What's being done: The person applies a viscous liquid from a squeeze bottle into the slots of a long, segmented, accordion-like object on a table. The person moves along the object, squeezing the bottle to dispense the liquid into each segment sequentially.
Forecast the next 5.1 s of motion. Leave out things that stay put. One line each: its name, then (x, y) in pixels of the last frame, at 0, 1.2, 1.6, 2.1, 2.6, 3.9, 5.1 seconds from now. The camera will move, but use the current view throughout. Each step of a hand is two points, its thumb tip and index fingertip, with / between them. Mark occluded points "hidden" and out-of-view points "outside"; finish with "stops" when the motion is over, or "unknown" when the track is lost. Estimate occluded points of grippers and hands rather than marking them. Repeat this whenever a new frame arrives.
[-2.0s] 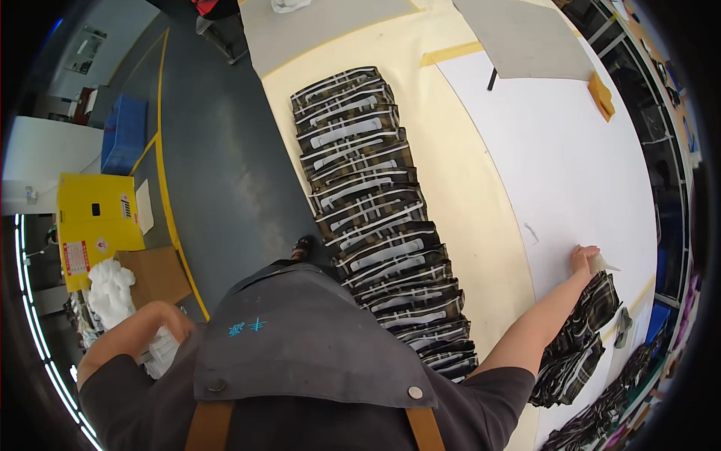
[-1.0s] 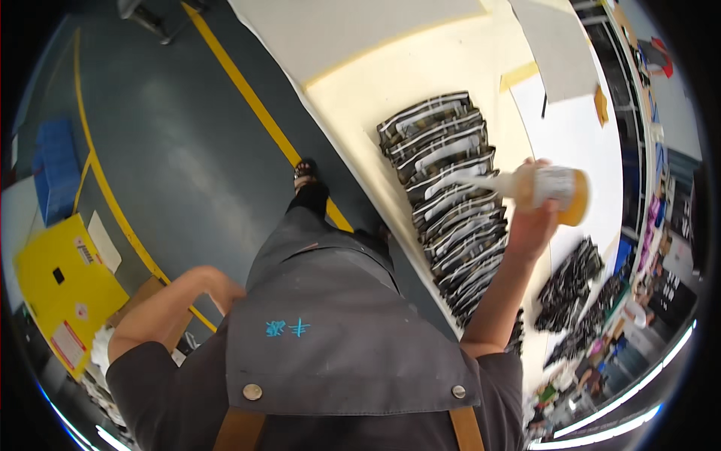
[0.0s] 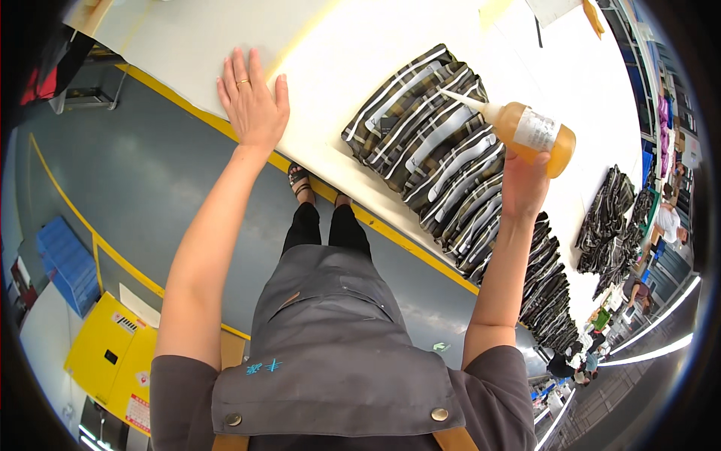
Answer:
squeeze bottle of amber liquid: (531, 134) (517, 103) (515, 101) (515, 97) (506, 98) (481, 106) (473, 158)
right hand: (547, 155)/(543, 123) (531, 107)/(523, 104) (529, 103)/(521, 101) (527, 98)/(521, 98) (519, 98)/(514, 97) (489, 104)/(489, 100) (488, 164)/(475, 148)

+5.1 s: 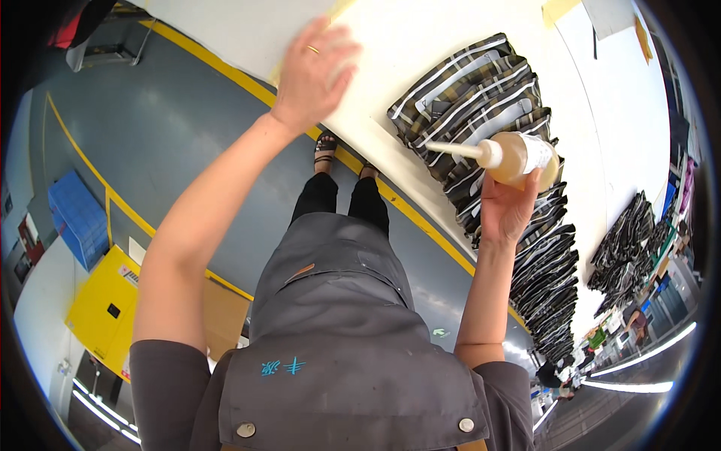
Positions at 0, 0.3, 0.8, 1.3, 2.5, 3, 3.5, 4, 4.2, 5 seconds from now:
squeeze bottle of amber liquid: (519, 159) (512, 154) (516, 133) (493, 150) (491, 190) (471, 193) (493, 190) (523, 220) (519, 210) (474, 195)
left hand: (350, 68)/(356, 47) (387, 105)/(383, 103) (389, 107)/(388, 113) (389, 111)/(389, 111) (412, 109)/(404, 108) (413, 106)/(401, 108) (411, 106)/(401, 109) (412, 105)/(403, 107) (415, 104)/(406, 107) (421, 106)/(404, 108)
right hand: (535, 170)/(521, 148) (526, 165)/(525, 150) (528, 139)/(527, 132) (510, 153)/(508, 141) (495, 205)/(512, 188) (464, 206)/(498, 193) (492, 204)/(512, 189) (530, 239)/(521, 193) (529, 227)/(531, 201) (456, 205)/(505, 198)

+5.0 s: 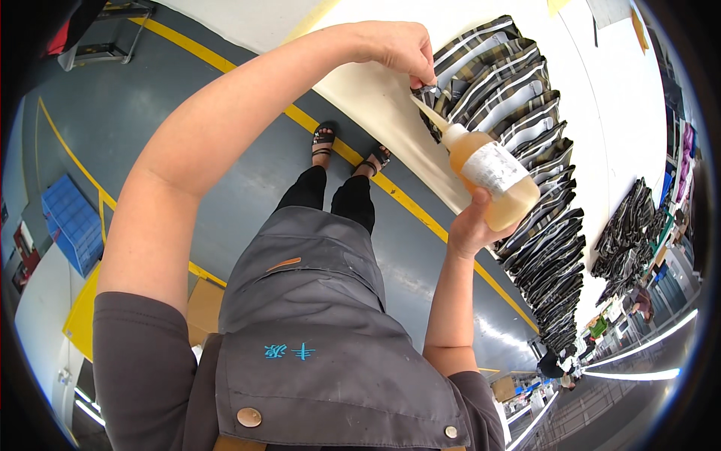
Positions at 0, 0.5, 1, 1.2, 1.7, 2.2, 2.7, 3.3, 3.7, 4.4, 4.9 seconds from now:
squeeze bottle of amber liquid: (491, 176) (507, 179) (492, 179) (533, 200) (582, 193) (591, 118) (584, 94) (584, 94) (585, 106) (569, 110) (546, 117)
left hand: (434, 84)/(416, 86) (433, 84)/(418, 86) (430, 82)/(416, 87) (424, 81)/(414, 88) (474, 75)/(464, 72) (519, 50)/(508, 41) (512, 56)/(503, 43) (505, 50)/(504, 45) (505, 39)/(499, 30) (419, 192)/(416, 197) (417, 191)/(416, 198)
right hand: (475, 186)/(521, 178) (507, 195)/(526, 177) (510, 194)/(507, 168) (548, 219)/(536, 180) (597, 211)/(590, 187) (606, 127)/(593, 114) (598, 98)/(586, 91) (598, 97)/(583, 89) (599, 110)/(586, 100) (582, 112)/(576, 104) (558, 118)/(554, 111)

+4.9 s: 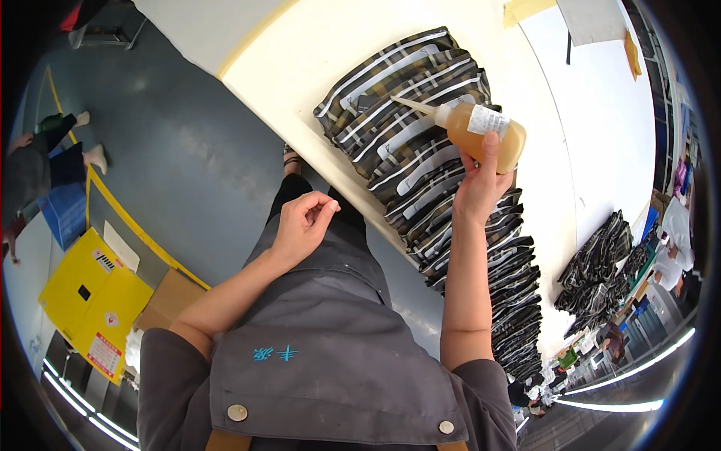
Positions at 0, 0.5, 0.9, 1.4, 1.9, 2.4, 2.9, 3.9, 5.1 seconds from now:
squeeze bottle of amber liquid: (483, 134) (447, 155) (441, 189) (450, 216) (431, 224) (405, 224) (422, 251) (418, 249) (446, 241)
left hand: (334, 203)/(335, 209) (323, 197)/(325, 203) (320, 136)/(328, 130) (344, 134)/(344, 129) (357, 130)/(350, 127) (360, 130)/(354, 128) (365, 123)/(356, 129) (375, 128)/(366, 128) (365, 129)/(357, 132)
right hand: (493, 135)/(496, 128) (458, 157)/(462, 146) (453, 195)/(455, 174) (465, 227)/(464, 205) (433, 239)/(456, 220) (396, 237)/(435, 222) (416, 271)/(454, 252) (406, 270)/(451, 255) (461, 265)/(462, 228)

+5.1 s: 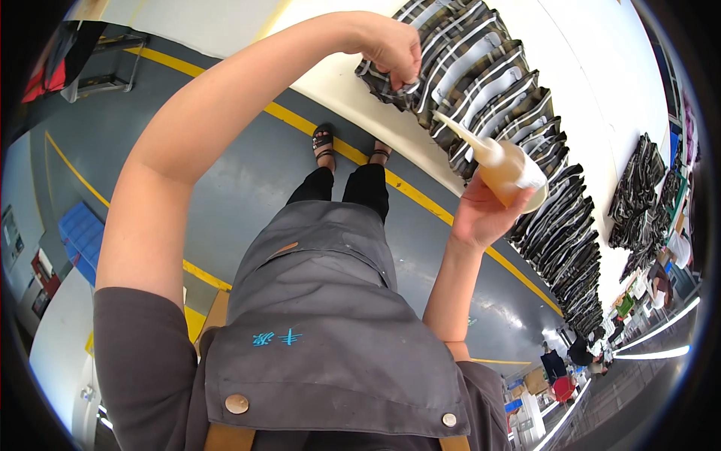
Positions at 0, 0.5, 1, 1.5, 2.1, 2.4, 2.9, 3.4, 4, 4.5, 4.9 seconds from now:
squeeze bottle of amber liquid: (510, 174) (589, 158) (564, 72) (555, 64) (541, 70) (529, 75) (511, 94) (495, 110) (528, 144) (508, 174) (509, 181)
left hand: (407, 79)/(399, 84) (418, 88)/(411, 91) (443, 204)/(434, 213) (436, 200)/(430, 206) (429, 197)/(423, 202) (427, 199)/(422, 203) (424, 201)/(419, 204) (421, 200)/(417, 203) (395, 101)/(393, 97) (407, 94)/(399, 92) (428, 88)/(418, 84)
right hand: (532, 192)/(520, 159) (607, 174)/(596, 150) (579, 76)/(570, 69) (567, 66)/(562, 63) (553, 69)/(549, 65) (541, 74)/(536, 69) (522, 92)/(519, 85) (507, 111)/(502, 98) (547, 152)/(531, 134) (525, 186)/(520, 164) (525, 194)/(522, 173)

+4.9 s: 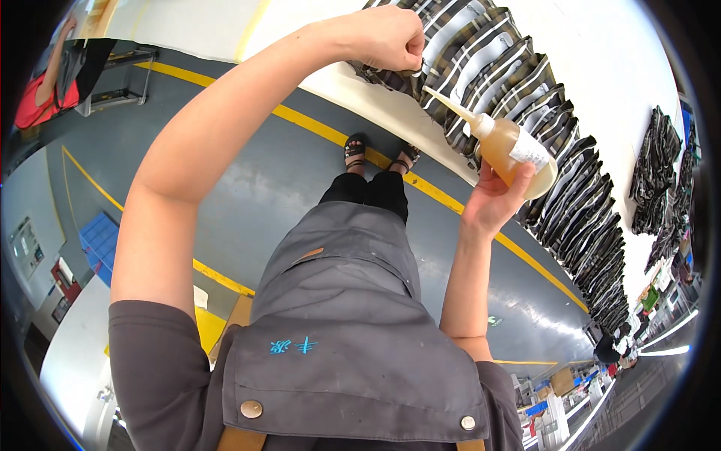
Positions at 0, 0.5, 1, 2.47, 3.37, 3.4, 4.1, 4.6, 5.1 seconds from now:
squeeze bottle of amber liquid: (515, 156) (507, 146) (492, 153) (582, 123) (570, 63) (569, 63) (553, 71) (529, 88) (501, 117)
left hand: (414, 63)/(405, 62) (422, 64)/(413, 61) (427, 64)/(415, 65) (394, 130)/(386, 128) (446, 201)/(442, 204) (447, 203)/(441, 205) (443, 200)/(437, 203) (440, 202)/(436, 204) (428, 201)/(423, 202)
right hand: (532, 167)/(529, 148) (520, 156)/(518, 140) (502, 166)/(508, 148) (599, 133)/(591, 118) (583, 63)/(574, 60) (582, 63)/(573, 60) (566, 69)/(560, 65) (541, 87)/(538, 80) (512, 118)/(511, 104)

